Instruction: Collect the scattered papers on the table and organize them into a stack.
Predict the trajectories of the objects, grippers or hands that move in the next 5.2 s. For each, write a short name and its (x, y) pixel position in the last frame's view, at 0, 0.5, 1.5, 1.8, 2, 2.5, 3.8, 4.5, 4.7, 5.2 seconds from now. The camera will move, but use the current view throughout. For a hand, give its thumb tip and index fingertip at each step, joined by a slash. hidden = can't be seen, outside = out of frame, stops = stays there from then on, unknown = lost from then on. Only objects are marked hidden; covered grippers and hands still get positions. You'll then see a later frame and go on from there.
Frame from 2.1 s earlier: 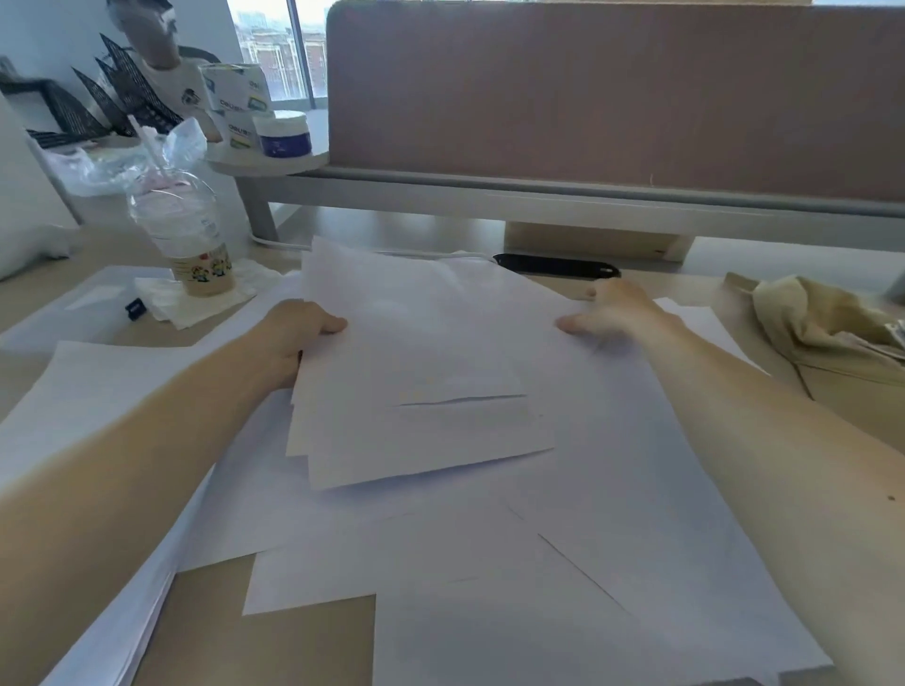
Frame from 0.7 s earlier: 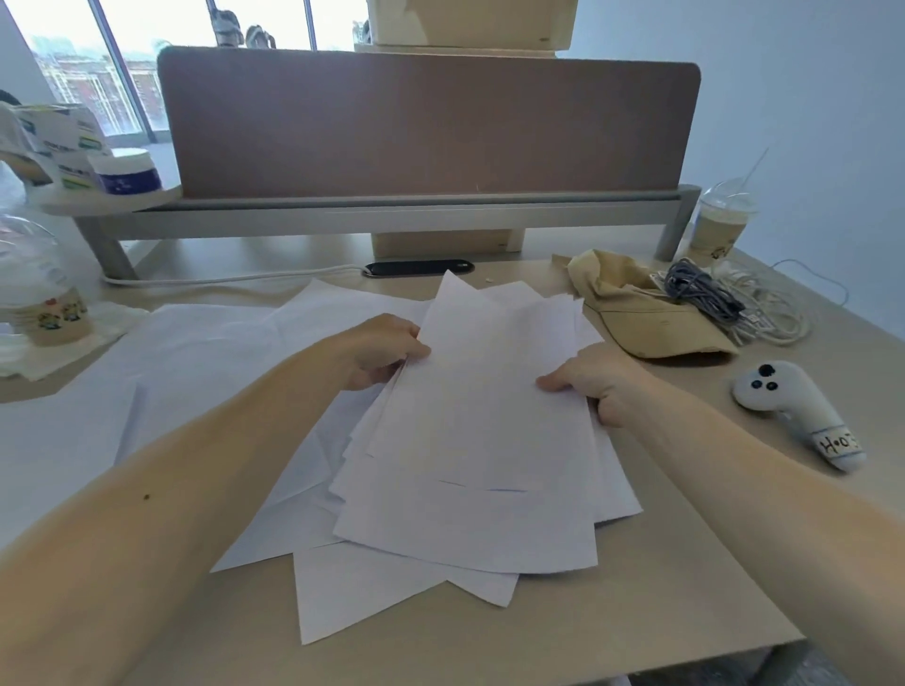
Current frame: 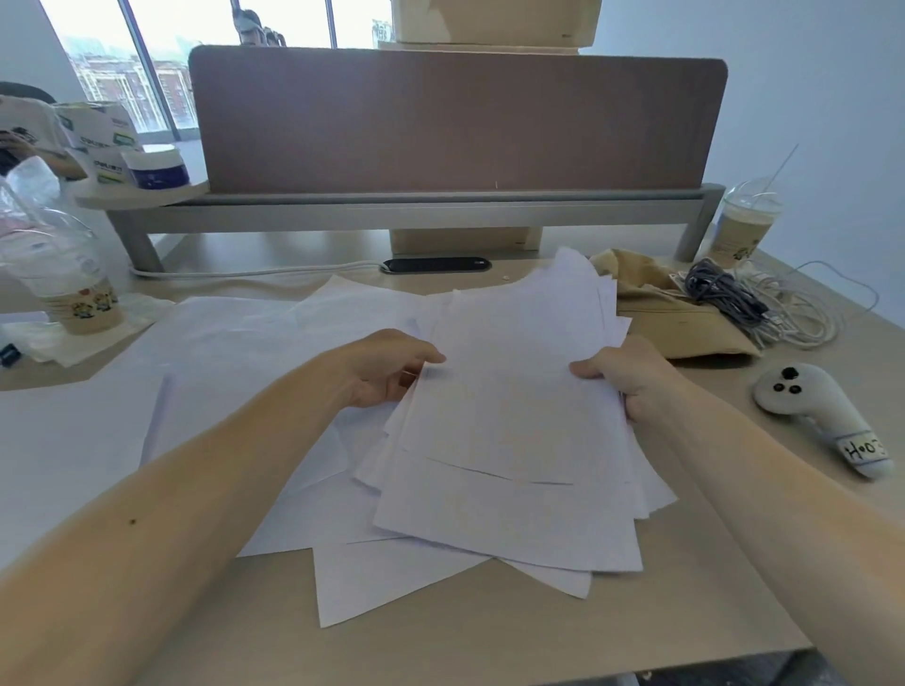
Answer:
stack of white papers: (512, 417) (540, 380) (571, 382) (522, 398) (526, 399) (549, 381) (366, 430) (441, 373) (368, 309) (317, 447)
left hand: (445, 362)/(446, 363) (390, 301)/(410, 301) (349, 375)/(373, 364) (398, 412)/(414, 426) (348, 347)/(305, 343) (328, 391)/(288, 334) (223, 343)/(214, 369) (229, 353)/(234, 382) (237, 339)/(274, 358) (235, 418)/(228, 405)
right hand: (566, 371)/(570, 351) (594, 342)/(593, 324) (629, 358)/(626, 350) (584, 351)/(581, 346) (587, 343)/(593, 337) (591, 321)/(590, 300) (451, 363)/(452, 358) (425, 261)/(434, 265) (396, 197)/(381, 187) (409, 369)/(425, 362)

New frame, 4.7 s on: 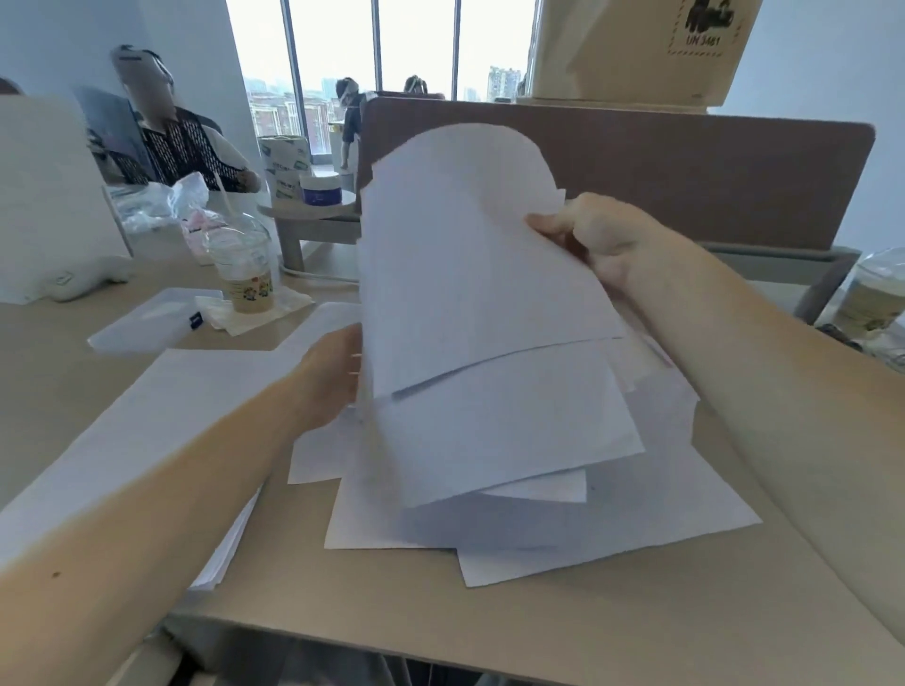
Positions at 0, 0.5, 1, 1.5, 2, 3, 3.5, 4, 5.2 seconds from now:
stack of white papers: (488, 318) (415, 435) (427, 444) (449, 176) (464, 248) (97, 462) (234, 370) stops
bunch of loose white sheets: (566, 523) (566, 523) (566, 523) (566, 523) (566, 523) (566, 523) (566, 523) (503, 416) (510, 387)
left hand: (372, 329)/(395, 350) (357, 394)/(353, 382) (377, 407)/(378, 400) (404, 229)/(399, 205) (429, 274)/(417, 247) (124, 418)/(113, 388) (302, 362)/(282, 355) (389, 367)/(354, 343) (415, 360)/(432, 341)
right hand: (526, 227)/(514, 218) (505, 380)/(519, 377) (488, 402)/(503, 401) (525, 214)/(532, 189) (521, 236)/(529, 217) (259, 412)/(269, 407) (439, 338)/(441, 340) (575, 391)/(615, 357) (617, 381)/(655, 365)

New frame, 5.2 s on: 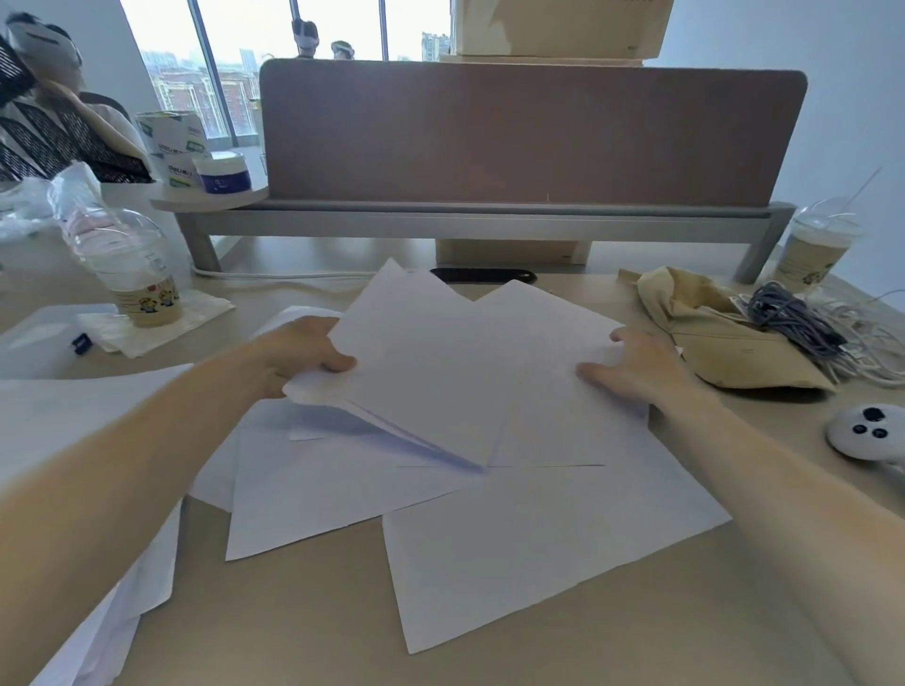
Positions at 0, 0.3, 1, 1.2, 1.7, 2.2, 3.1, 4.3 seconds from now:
bunch of loose white sheets: (460, 389) (465, 383) (505, 387) (517, 383) (558, 367) (572, 370) (484, 416) (468, 413)
left hand: (351, 368)/(369, 343) (333, 382)/(350, 360) (406, 380)/(410, 369) (430, 374)/(426, 368) (476, 407)/(491, 374) (382, 395)/(356, 352) (332, 410)/(313, 367) (297, 425)/(309, 375)
right hand: (574, 367)/(611, 343) (592, 370)/(631, 347) (590, 372)/(613, 383) (615, 372)/(620, 376) (584, 364)/(616, 367) (614, 362)/(629, 365) (529, 379)/(540, 364) (518, 367)/(526, 349)

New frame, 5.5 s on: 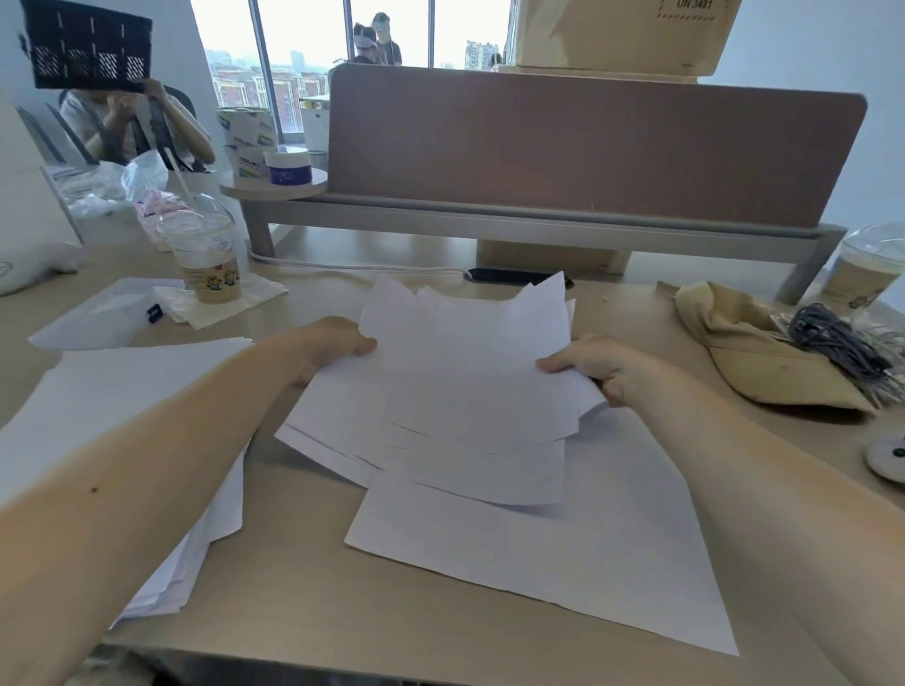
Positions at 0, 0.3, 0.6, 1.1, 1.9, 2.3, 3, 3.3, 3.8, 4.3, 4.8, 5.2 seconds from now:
stack of white papers: (113, 410) (113, 410) (113, 410) (113, 410) (113, 410) (113, 410) (113, 410) (113, 410) (113, 410) (113, 410) (97, 464) (86, 503)
bunch of loose white sheets: (452, 389) (435, 394) (417, 394) (437, 389) (444, 395) (440, 385) (457, 399) (471, 420) (465, 411) (282, 371) (129, 469) hidden
left hand: (376, 346)/(369, 355) (401, 373)/(395, 369) (365, 375)/(369, 357) (374, 372)/(373, 357) (371, 308)/(398, 332) (394, 367)/(385, 357) (402, 389)/(403, 369) (397, 395)/(409, 378) (424, 390)/(425, 366) (218, 340)/(229, 330) (68, 446)/(39, 436) (61, 466)/(58, 442)
right hand: (536, 372)/(538, 362) (481, 365)/(486, 370) (582, 374)/(617, 380) (637, 339)/(650, 334) (450, 443)/(438, 416) (594, 439)/(614, 408) (583, 287)/(594, 279) (396, 387)/(440, 389) (497, 389)/(515, 358) (379, 359)/(376, 351) (209, 402)/(243, 388) (216, 427)/(245, 404)

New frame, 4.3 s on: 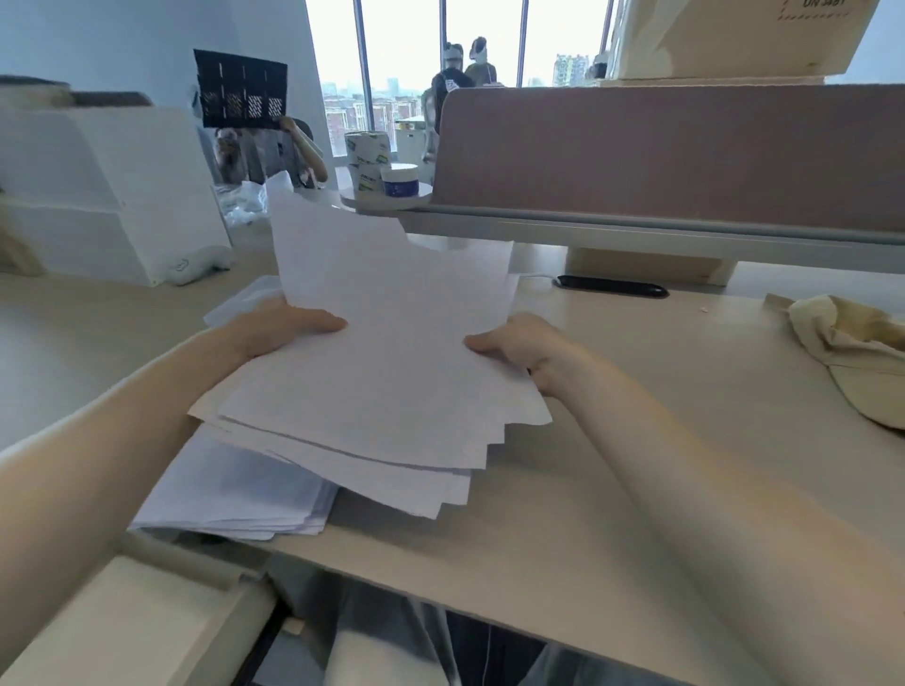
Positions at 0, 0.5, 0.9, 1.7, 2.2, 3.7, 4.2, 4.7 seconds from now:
stack of white papers: (233, 488) (244, 461) (252, 443) (388, 284) (516, 224) (534, 198) (523, 240) (515, 251)
bunch of loose white sheets: (389, 354) (265, 426) hidden hidden hidden hidden hidden hidden
left hand: (341, 324)/(350, 316) (226, 402)/(204, 393) (220, 417)/(216, 400) (340, 300)/(334, 270) (477, 237)/(453, 210) (484, 221)/(461, 193) (485, 227)/(447, 184) (448, 233)/(436, 235)
right hand: (471, 348)/(468, 342) (329, 376)/(352, 368) (331, 399)/(351, 383) (472, 294)/(476, 280) (577, 234)/(582, 207) (587, 235)/(598, 203) (565, 250)/(580, 210) (669, 215)/(708, 188)

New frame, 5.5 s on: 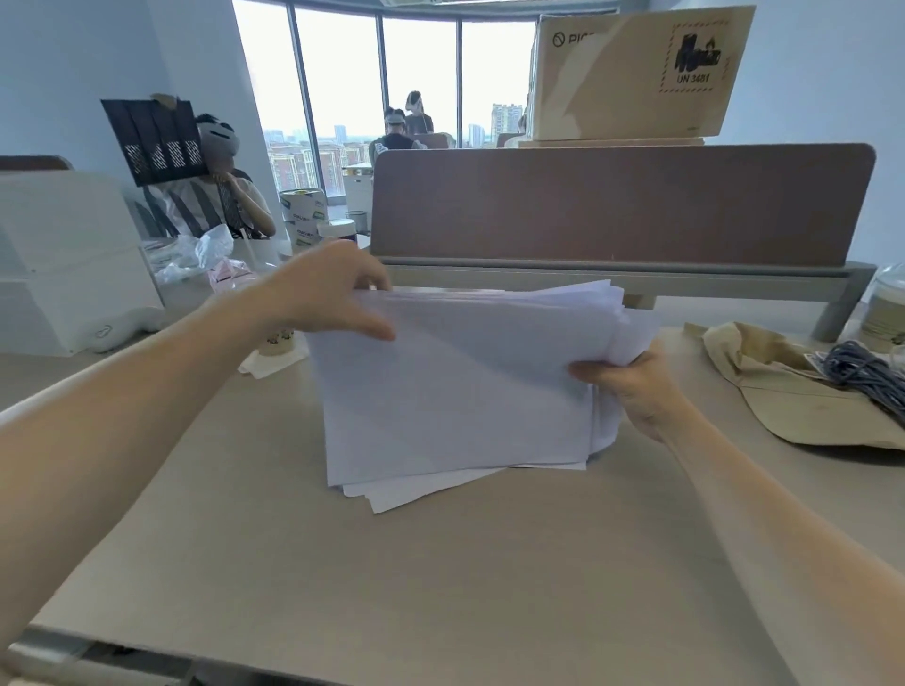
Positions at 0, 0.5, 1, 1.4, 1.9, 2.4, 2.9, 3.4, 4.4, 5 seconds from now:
stack of white papers: (467, 382) (475, 336) (479, 368) (488, 363) (511, 338) (505, 367) (505, 350) (505, 367) (515, 325) (526, 319)
left hand: (398, 333)/(386, 309) (370, 334)/(361, 309) (400, 358)/(383, 327) (401, 342)/(386, 312) (385, 438)/(392, 397) (406, 411)/(402, 364) (425, 372)/(407, 345) (413, 305)/(408, 289) (481, 260)/(426, 230) (483, 208)/(451, 215)
right hand: (569, 372)/(574, 340) (586, 336)/(594, 299) (557, 360)/(564, 333) (579, 344)/(579, 319) (612, 339)/(612, 311) (599, 350)/(595, 332) (594, 353)/(590, 331) (583, 324)/(600, 333) (574, 267)/(579, 249) (581, 240)/(594, 240)

